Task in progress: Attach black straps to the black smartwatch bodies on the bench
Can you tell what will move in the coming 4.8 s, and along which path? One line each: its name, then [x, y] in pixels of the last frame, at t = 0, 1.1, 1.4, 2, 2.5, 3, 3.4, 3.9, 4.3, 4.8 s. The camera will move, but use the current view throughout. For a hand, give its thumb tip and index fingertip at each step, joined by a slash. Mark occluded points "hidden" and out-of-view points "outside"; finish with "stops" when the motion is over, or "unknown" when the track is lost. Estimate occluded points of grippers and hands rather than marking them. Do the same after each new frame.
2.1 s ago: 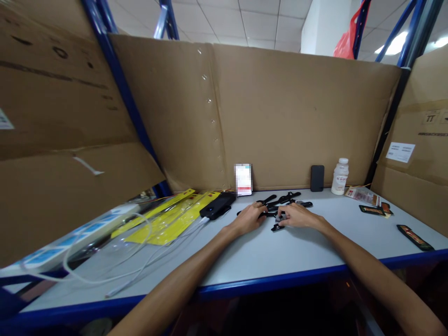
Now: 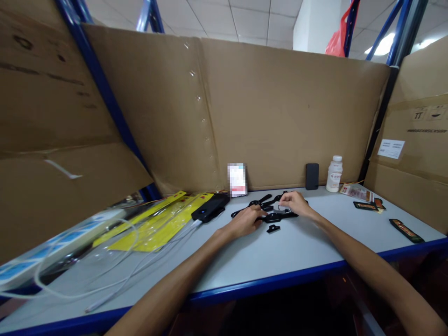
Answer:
small gray metal plate: [282, 207] [274, 216] [274, 216] hidden hidden hidden hidden hidden hidden hidden
small black cap piece: [273, 229] [273, 229] [273, 229] [277, 231] [275, 207] [283, 211] [283, 211] hidden hidden hidden
right hand: [279, 204]/[281, 206] [278, 207]/[277, 209] [283, 207]/[283, 208] [275, 226]/[275, 226] [276, 205]/[275, 208] [292, 208]/[293, 209] [292, 215]/[292, 215] [283, 209]/[283, 212] [280, 213]/[279, 213] [274, 214]/[272, 216]

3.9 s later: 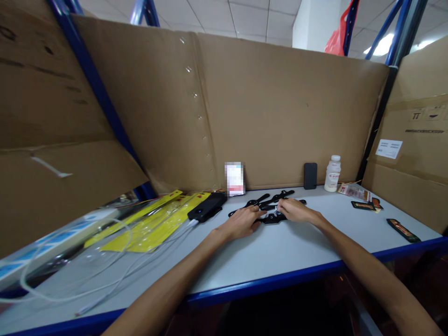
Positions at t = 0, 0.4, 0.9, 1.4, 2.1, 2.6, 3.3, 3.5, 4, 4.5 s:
right hand: [281, 209]/[281, 212] [278, 213]/[277, 213] [272, 214]/[270, 216] [268, 220]/[266, 216] [269, 222]/[264, 221] [272, 210]/[271, 211] [272, 212]/[271, 214] stops

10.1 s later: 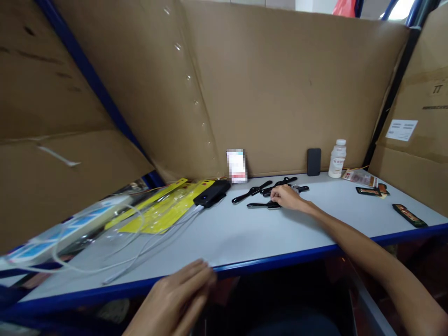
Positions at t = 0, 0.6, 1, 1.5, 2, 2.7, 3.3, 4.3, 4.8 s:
right hand: [275, 199]/[271, 201] [275, 200]/[273, 202] [277, 200]/[276, 201] [277, 202]/[273, 202] [275, 205]/[276, 206] [277, 204]/[275, 204] [276, 199]/[281, 204] [276, 203]/[276, 204] [275, 200]/[280, 206]

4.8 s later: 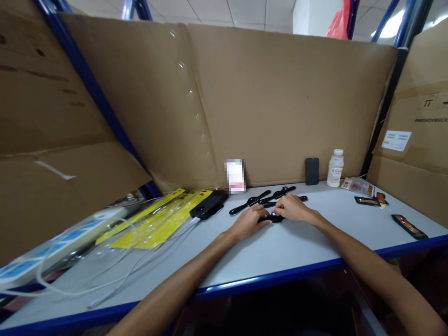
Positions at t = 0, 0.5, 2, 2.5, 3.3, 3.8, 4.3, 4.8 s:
right hand: [273, 210]/[279, 217] [272, 211]/[280, 218] [275, 211]/[278, 216] [272, 213]/[276, 218] [276, 207]/[281, 212] [277, 212]/[270, 213] [275, 214]/[272, 212] [273, 214]/[274, 213]

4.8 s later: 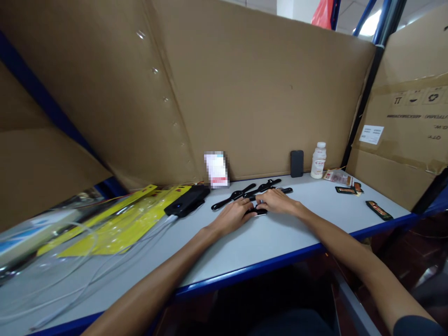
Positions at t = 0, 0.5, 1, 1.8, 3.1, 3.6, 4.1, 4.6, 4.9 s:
black two-handled watch-shaped tool: [260, 211] [256, 217] [294, 201] [300, 198] stops
small gray metal plate: hidden hidden [267, 198] [264, 203] [269, 206] [275, 205] [273, 203] [272, 201] [269, 203]
black two-handled watch-shaped tool: [237, 195] [238, 194] [239, 197] [249, 198] stops
left hand: [256, 212]/[253, 212] [231, 198]/[234, 202] [242, 203]/[251, 195] [244, 207]/[249, 202] [242, 207]/[249, 201] [242, 203]/[251, 196] stops
right hand: [258, 207]/[260, 206] [255, 217]/[255, 214] [292, 195]/[289, 196] [262, 209]/[262, 202] [270, 215]/[269, 204] [274, 209]/[277, 201] unknown

